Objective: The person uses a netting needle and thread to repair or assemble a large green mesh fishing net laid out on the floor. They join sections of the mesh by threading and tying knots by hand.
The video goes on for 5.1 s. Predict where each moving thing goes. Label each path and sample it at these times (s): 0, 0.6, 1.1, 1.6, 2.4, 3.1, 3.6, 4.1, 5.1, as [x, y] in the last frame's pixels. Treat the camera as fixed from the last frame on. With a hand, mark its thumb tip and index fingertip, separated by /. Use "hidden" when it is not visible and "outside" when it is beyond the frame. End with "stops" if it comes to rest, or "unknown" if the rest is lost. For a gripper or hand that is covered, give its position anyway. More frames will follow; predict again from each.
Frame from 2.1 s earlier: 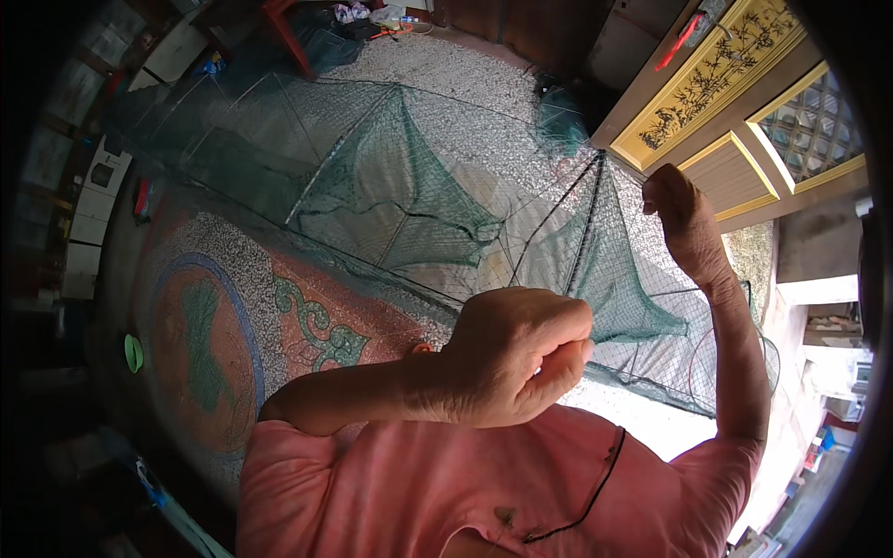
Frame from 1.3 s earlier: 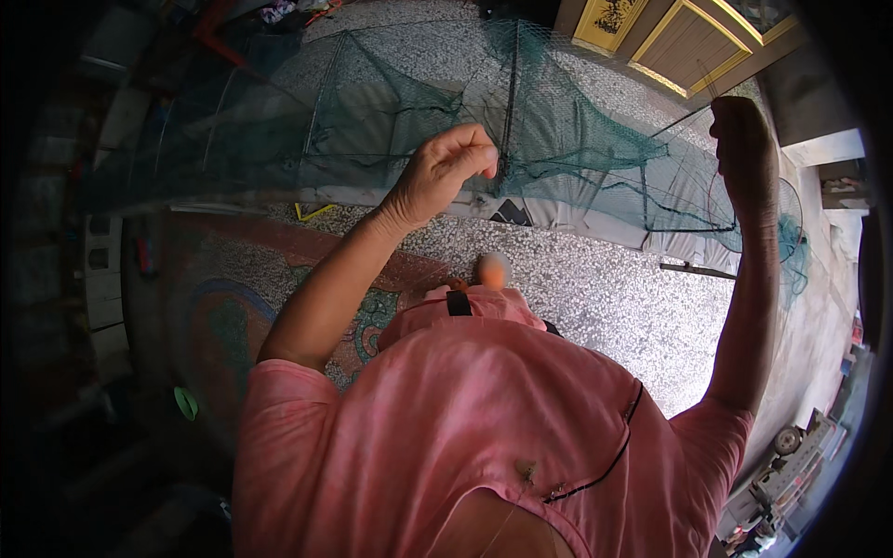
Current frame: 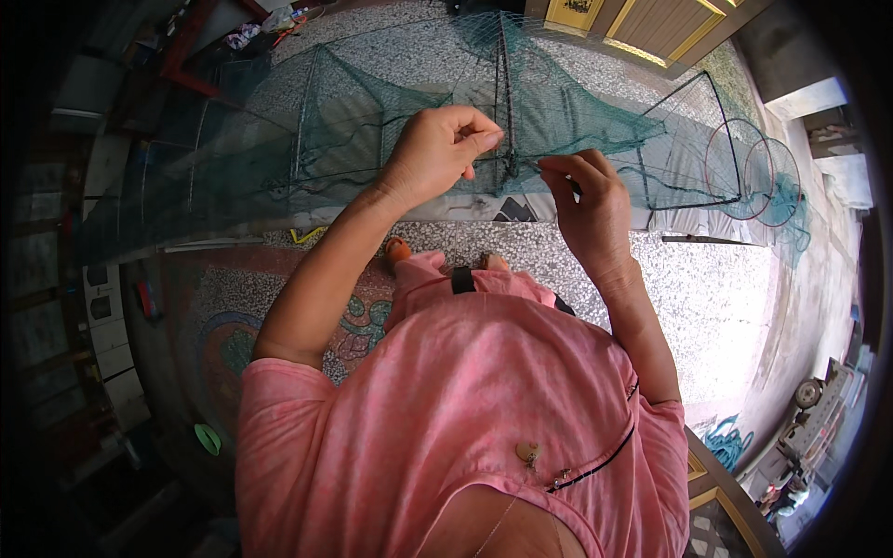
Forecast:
long green mesh fishing net trap: [412, 126] [394, 131] [373, 147] [398, 128] [407, 131] [397, 134] [400, 123] [407, 129] [398, 130]
netting needle with dark thread: [561, 173] [506, 131] [476, 64] [804, 117] [563, 147] [513, 142] [327, 186] [776, 91] [513, 125]
left hand: [496, 139]/[496, 141] [461, 109]/[459, 119] [484, 137]/[475, 143] [489, 134]/[493, 142] [481, 128]/[481, 143] [451, 123]/[455, 139] [467, 140]/[466, 141] [492, 121]/[500, 134] [462, 106]/[472, 119]
right hand: [553, 175]/[551, 169] [496, 137]/[499, 124] [473, 7]/[451, 4] unknown

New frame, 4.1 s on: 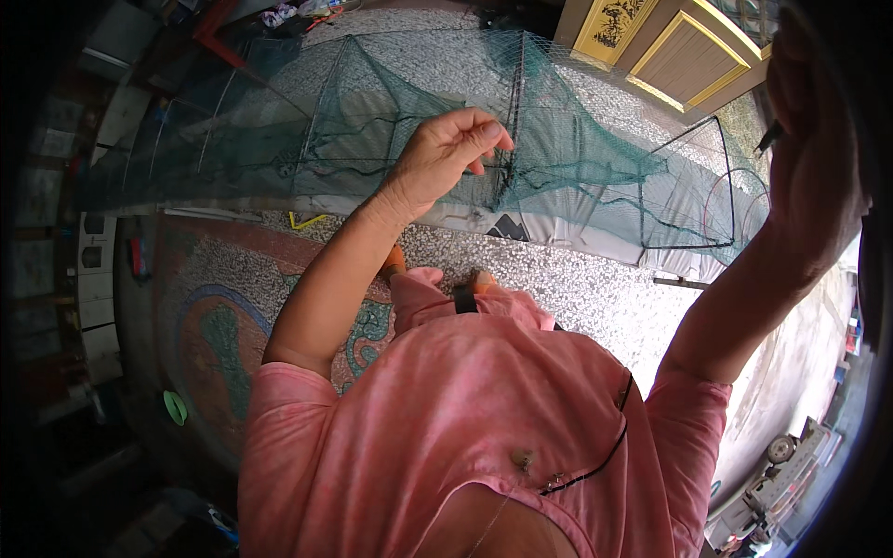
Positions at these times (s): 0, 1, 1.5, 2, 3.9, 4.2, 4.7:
long green mesh fishing net trap: [416, 128] [408, 129] [399, 121] [417, 123] [400, 123] [423, 118] [415, 117]
netting needle with dark thread: [774, 128] [519, 140] [399, 133] [750, 103] hidden [582, 82] [556, 116]
left hand: [497, 133]/[504, 147] [473, 115]/[481, 129] [472, 130]/[474, 125] [495, 124]/[501, 132] [519, 132]/[524, 132] [471, 73]/[481, 83] [488, 103]/[493, 113]

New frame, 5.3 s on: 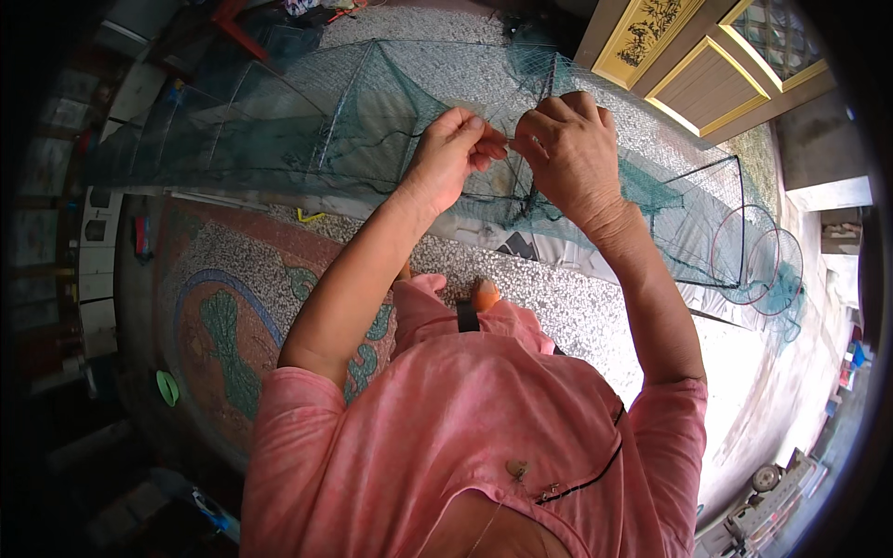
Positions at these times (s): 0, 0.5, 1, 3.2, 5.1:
long green mesh fishing net trap: [433, 128] [451, 137] [453, 128] [467, 119] [454, 110]
netting needle with dark thread: [527, 144] [749, 138] [766, 134] hidden hidden
left hand: [482, 117]/[490, 129] [552, 168]/[556, 155] [511, 112]/[520, 125] [508, 82]/[517, 93] [539, 106]/[545, 115]

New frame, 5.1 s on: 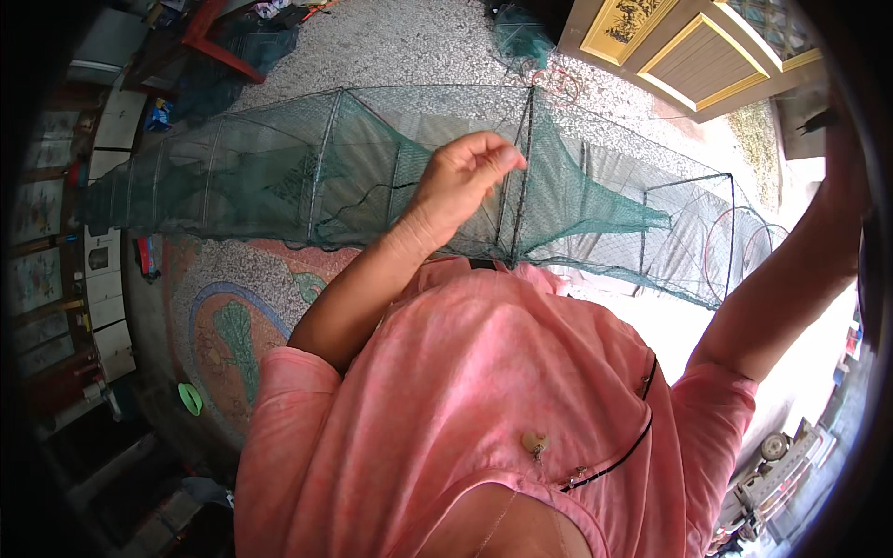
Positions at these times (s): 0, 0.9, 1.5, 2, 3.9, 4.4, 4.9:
netting needle with dark thread: [818, 120] [529, 160] [581, 128] [646, 92] hidden [567, 132] [531, 137]
left hand: [512, 156]/[519, 161] [465, 137]/[473, 152] [500, 156]/[494, 156] [488, 114]/[495, 123] [509, 119]/[513, 126] [494, 104]/[498, 117] [477, 111]/[485, 128]
right hand: [776, 45]/[758, 24] [525, 167]/[532, 143] [523, 66]/[522, 38] [638, 101]/[637, 87] unknown

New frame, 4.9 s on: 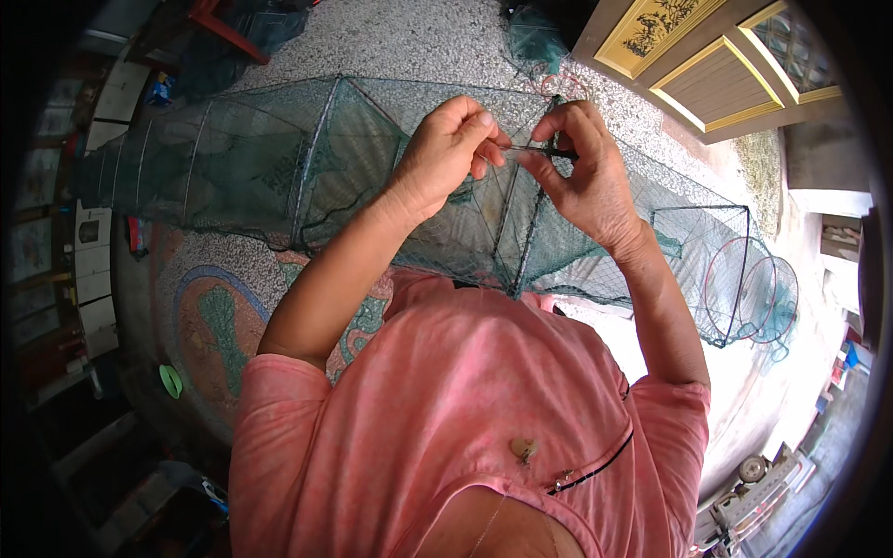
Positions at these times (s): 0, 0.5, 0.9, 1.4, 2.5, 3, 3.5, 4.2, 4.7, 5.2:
netting needle with dark thread: [550, 151] [480, 106] [781, 171] [599, 137] [515, 101] [755, 97] [672, 129] [552, 121] [663, 116] [804, 139]
left hand: [493, 115]/[500, 135] [515, 133]/[516, 118] [550, 147]/[550, 145] [509, 95]/[515, 114] [518, 122]/[521, 95] [536, 131]/[539, 139] [495, 70]/[505, 80] [489, 86]/[494, 99] [515, 93]/[515, 101] [534, 70]/[537, 82]
right hand: [540, 155]/[548, 137] [465, 93]/[475, 88] [833, 130]/[816, 99] [590, 135]/[589, 135] [469, 112]/[482, 105] [755, 88]/[739, 70] [658, 126]/[655, 112] [528, 117]/[540, 98] outside [806, 71]/[798, 52]

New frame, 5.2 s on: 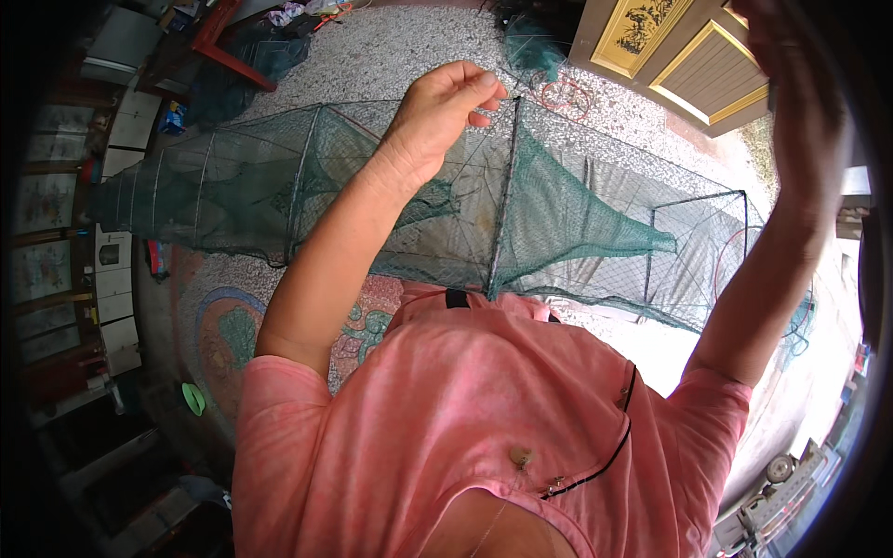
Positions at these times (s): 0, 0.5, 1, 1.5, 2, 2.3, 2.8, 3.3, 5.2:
netting needle with dark thread: [772, 91] [567, 116] [493, 120] [604, 92] [760, 85] [592, 108] [565, 125] [581, 136] [721, 3]
left hand: [492, 80]/[499, 91] [483, 91]/[488, 104] [440, 90]/[447, 101] [471, 85]/[474, 95] [498, 65]/[503, 75] [496, 43]/[500, 54] [503, 89]/[506, 99] [501, 97]/[506, 107] [512, 97]/[522, 106]
right hand: [754, 10]/outside [555, 114]/[552, 119] [480, 129]/[487, 107] [407, 12]/[408, 7] unknown

